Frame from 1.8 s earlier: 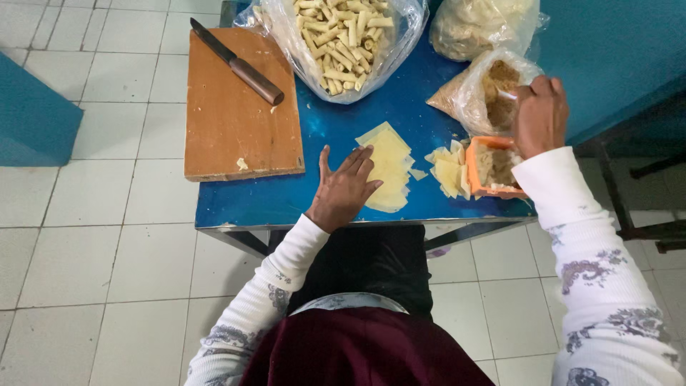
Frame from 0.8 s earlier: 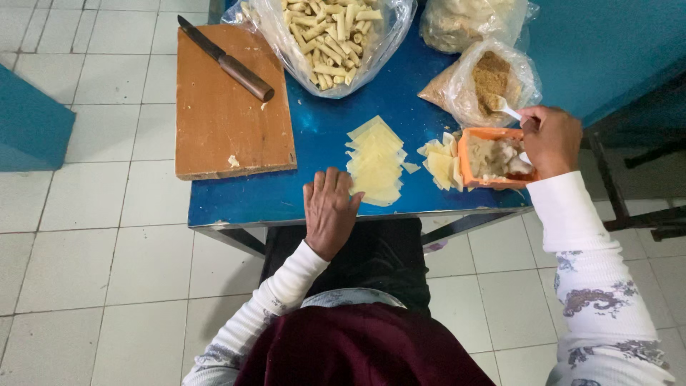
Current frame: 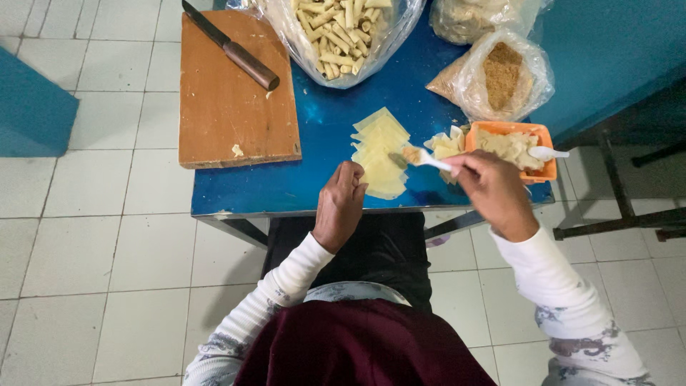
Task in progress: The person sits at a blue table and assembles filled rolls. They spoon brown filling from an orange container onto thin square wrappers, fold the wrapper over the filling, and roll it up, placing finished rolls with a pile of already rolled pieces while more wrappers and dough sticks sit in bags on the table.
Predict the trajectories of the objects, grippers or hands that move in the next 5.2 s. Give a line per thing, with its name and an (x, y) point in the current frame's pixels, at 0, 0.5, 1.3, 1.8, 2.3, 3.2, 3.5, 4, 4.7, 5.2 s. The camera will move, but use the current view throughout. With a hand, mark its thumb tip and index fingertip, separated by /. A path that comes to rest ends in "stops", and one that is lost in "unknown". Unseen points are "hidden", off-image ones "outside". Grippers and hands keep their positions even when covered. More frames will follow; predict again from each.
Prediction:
white plastic filling spoon: (428, 160) (397, 184) (419, 170) (463, 132) (507, 95) stops
left hand: (362, 184)/(357, 175) (364, 183)/(362, 169) (371, 189)/(371, 171) (369, 186)/(373, 170) (365, 178)/(369, 167) (373, 172)/(378, 169) (377, 187)/(377, 178) (378, 183)/(379, 180) (378, 180)/(378, 174) (376, 169)/(377, 169)
right hand: (458, 172)/(450, 162) (421, 196)/(410, 185) (447, 182)/(438, 170) (511, 87)/(505, 76) (403, 204)/(405, 189) (390, 178)/(393, 173) (386, 185)/(389, 179) (387, 183)/(389, 177) (387, 183)/(389, 177) (387, 179)/(386, 172)

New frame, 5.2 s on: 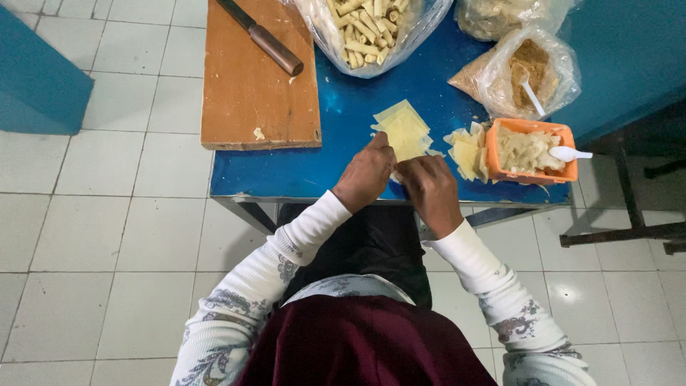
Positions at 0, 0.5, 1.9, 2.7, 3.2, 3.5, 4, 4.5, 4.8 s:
thin yellow pastry wrapper: (396, 169) (392, 168) (395, 170) (400, 173) (403, 170) (400, 173) (400, 172) (400, 160) (405, 151)
left hand: (390, 163)/(391, 163) (380, 173)/(385, 159) (365, 201)/(384, 178) (381, 206)/(382, 184) (394, 186)/(404, 177) (383, 172)/(385, 163) (387, 175)/(387, 160) (387, 200)/(395, 179) (389, 201)/(395, 180)
right hand: (401, 174)/(401, 166) (399, 172)/(402, 165) (397, 173)/(396, 166) (412, 183)/(411, 176) (416, 186)/(413, 178) (414, 188)/(411, 179) (423, 190)/(410, 173) (436, 163)/(405, 127) (411, 164)/(405, 125)

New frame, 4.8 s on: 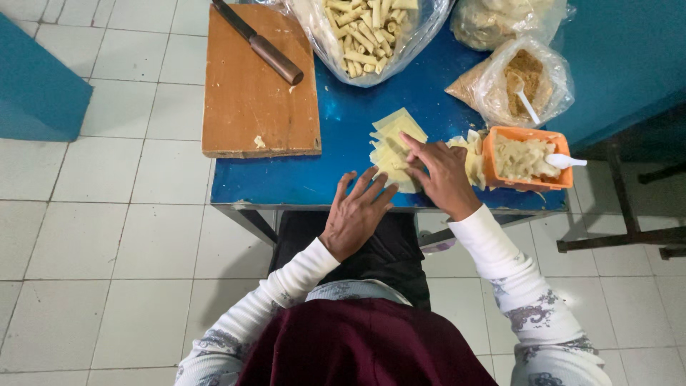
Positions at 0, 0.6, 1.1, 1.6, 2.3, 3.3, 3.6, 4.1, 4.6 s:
white plastic filling spoon: (526, 103) (526, 103) (521, 99) (526, 106) (537, 104) (412, 178) (414, 181) (520, 111) (516, 95)
left hand: (388, 208)/(394, 187) (389, 207)/(396, 188) (386, 207)/(395, 188) (386, 207)/(394, 188) (382, 184)/(370, 170) (381, 177)/(382, 170) (384, 174)/(381, 169) (387, 186)/(390, 166) (384, 181)/(385, 166)
right hand: (409, 171)/(403, 133) (530, 54)/(517, 48) (523, 97)/(533, 98) (535, 107)/(533, 104) (550, 110)/(547, 104) (438, 191)/(431, 182) (447, 199)/(436, 186) (540, 127)/(536, 124) (421, 183)/(428, 175)

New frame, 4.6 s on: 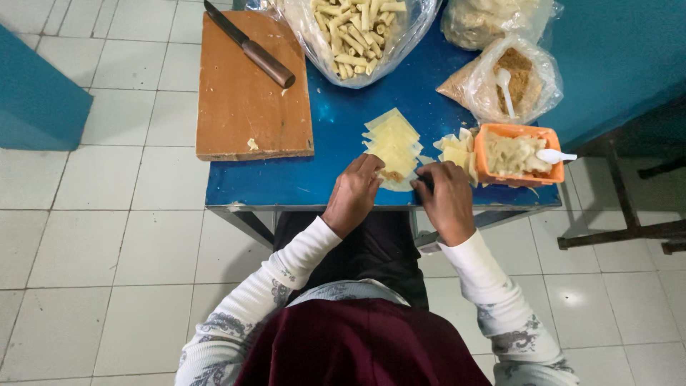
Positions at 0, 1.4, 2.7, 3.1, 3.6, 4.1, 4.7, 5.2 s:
thin yellow pastry wrapper: (394, 173) (395, 170) (392, 170) (392, 165) (393, 150) (406, 56) hidden hidden
left hand: (380, 181)/(381, 166) (388, 168)/(391, 166) (392, 167)/(390, 162) (388, 163)/(388, 157) (387, 190)/(391, 173) (392, 193)/(397, 177) stops
right hand: (416, 182)/(423, 173) (405, 168)/(406, 162) (398, 172)/(403, 165) (408, 182)/(400, 159) (408, 146)/(392, 114) (415, 50)/(418, 22) (507, 94)/(519, 93) (519, 88)/(526, 87)

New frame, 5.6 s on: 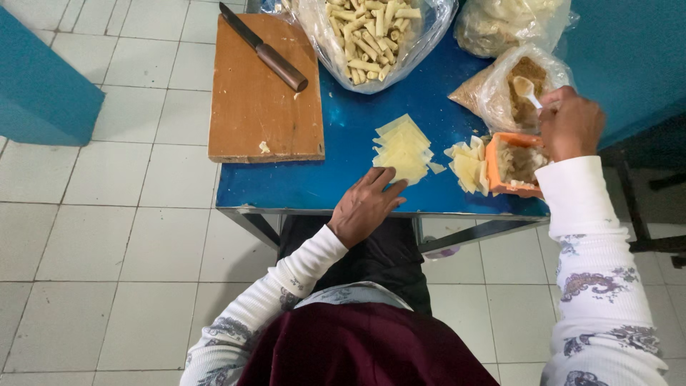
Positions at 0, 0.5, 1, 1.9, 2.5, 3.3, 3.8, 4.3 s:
white plastic filling spoon: (531, 96) (527, 105) (493, 125) (419, 171) (534, 104) (522, 109) stops
left hand: (402, 203)/(405, 180) (401, 204)/(404, 180) (386, 180)/(377, 166) (389, 171)/(384, 169) (397, 188)/(396, 166) (398, 185)/(398, 166) (400, 190)/(399, 168) (390, 164)/(395, 163)
right hand: (542, 102)/(544, 100) (531, 104)/(532, 101) (509, 141)/(509, 131) (448, 180)/(439, 172) (551, 114)/(547, 111) (426, 175)/(426, 166) (420, 177)/(412, 168) (410, 169)/(408, 163)

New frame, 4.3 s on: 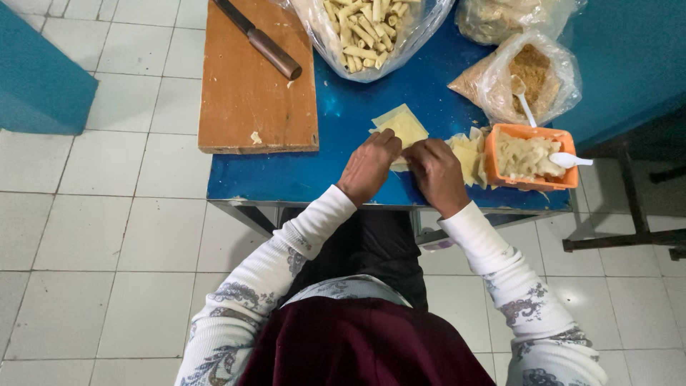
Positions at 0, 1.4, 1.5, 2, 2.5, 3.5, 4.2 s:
white plastic filling spoon: (523, 100) (523, 100) (523, 100) (523, 100) (523, 100) (530, 87) (527, 98)
thin yellow pastry wrapper: (401, 159) (396, 152) (396, 144) (395, 137) (424, 88) hidden hidden
left hand: (387, 155)/(392, 154) (387, 176)/(390, 159) (388, 177)/(394, 159) (392, 183)/(396, 163) (396, 183)/(400, 162) (392, 183)/(396, 163) (388, 180)/(394, 162)
right hand: (408, 161)/(405, 154) (414, 164)/(401, 143) (415, 153)/(400, 129) (397, 140)/(391, 112) (433, 80)/(427, 56) (535, 85)/(543, 87) (534, 94)/(532, 91)

